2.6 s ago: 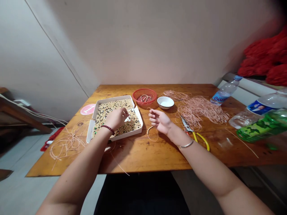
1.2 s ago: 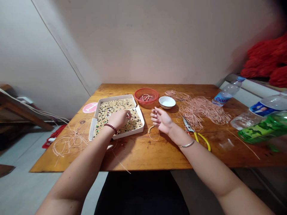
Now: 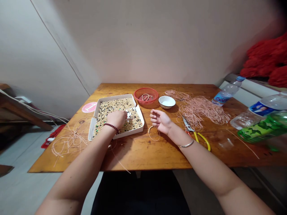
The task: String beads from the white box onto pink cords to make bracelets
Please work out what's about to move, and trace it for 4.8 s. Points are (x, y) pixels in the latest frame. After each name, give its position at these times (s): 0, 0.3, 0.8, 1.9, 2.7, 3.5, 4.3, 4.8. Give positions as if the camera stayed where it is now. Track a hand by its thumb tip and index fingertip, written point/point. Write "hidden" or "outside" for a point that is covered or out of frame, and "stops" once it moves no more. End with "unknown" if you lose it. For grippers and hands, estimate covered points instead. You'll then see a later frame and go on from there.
left hand: (125, 119)/(125, 119) (124, 118)/(125, 119) (124, 119)/(125, 120) (125, 118)/(125, 120) (129, 118)/(130, 120) (130, 118)/(130, 119) (144, 116)/(142, 115) (126, 114)/(127, 117)

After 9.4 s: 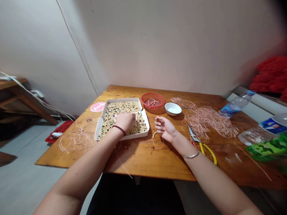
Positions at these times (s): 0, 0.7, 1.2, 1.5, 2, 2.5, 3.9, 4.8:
left hand: (133, 121)/(133, 121) (133, 121)/(133, 121) (134, 122)/(133, 121) (134, 120)/(134, 121) (135, 120)/(136, 122) (135, 120)/(135, 120) (122, 116)/(123, 117) (140, 107)/(137, 105)

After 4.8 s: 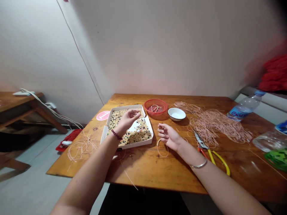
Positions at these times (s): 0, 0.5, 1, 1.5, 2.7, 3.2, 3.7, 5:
left hand: (143, 115)/(140, 113) (157, 132)/(152, 127) (130, 123)/(130, 122) (146, 124)/(146, 124) (158, 127)/(157, 127) (158, 125)/(157, 127) (157, 125)/(157, 128) (157, 133)/(155, 132)

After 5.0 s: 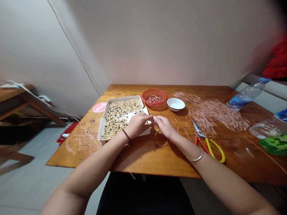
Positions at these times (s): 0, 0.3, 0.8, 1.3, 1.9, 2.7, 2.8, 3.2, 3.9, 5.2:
pink cord bracelet with beads: (157, 131) (157, 131) (157, 132) (157, 131) (157, 132) (157, 131) (157, 131) (157, 130) (158, 130) (152, 137)
left hand: (155, 123)/(153, 123) (153, 122)/(150, 121) (134, 115)/(134, 115) (136, 120)/(135, 120) (134, 120)/(132, 121) (154, 118)/(151, 119) (153, 119)/(152, 119) (153, 119)/(151, 119) (154, 120)/(152, 121) (150, 124)/(150, 121)
right hand: (154, 117)/(156, 124) (152, 117)/(154, 123) (156, 117)/(160, 121) (157, 114)/(158, 118) (155, 115)/(157, 121) (154, 116)/(161, 122) (154, 116)/(161, 122) (153, 117)/(161, 123) (154, 118)/(162, 123) (150, 121)/(152, 124)

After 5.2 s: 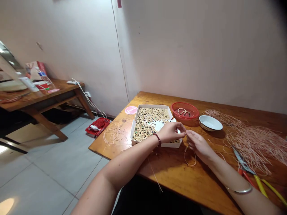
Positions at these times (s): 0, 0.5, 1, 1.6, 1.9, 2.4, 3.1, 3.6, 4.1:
pink cord bracelet with beads: (187, 149) (188, 148) (191, 145) (192, 144) (193, 144) (192, 144) (191, 145) stops
left hand: (185, 135)/(185, 132) (186, 132)/(184, 125) (187, 128)/(184, 123) (188, 127)/(183, 122) (189, 128)/(184, 123) (187, 128)/(184, 123) (188, 131)/(186, 130) (187, 137)/(185, 135) (187, 132)/(182, 128)
right hand: (186, 131)/(186, 136) (188, 130)/(191, 136) (191, 126)/(195, 134) (192, 126)/(197, 134) (192, 126)/(198, 133) (190, 127)/(196, 134) (189, 129)/(193, 136) (186, 131)/(185, 135) (190, 126)/(183, 135)

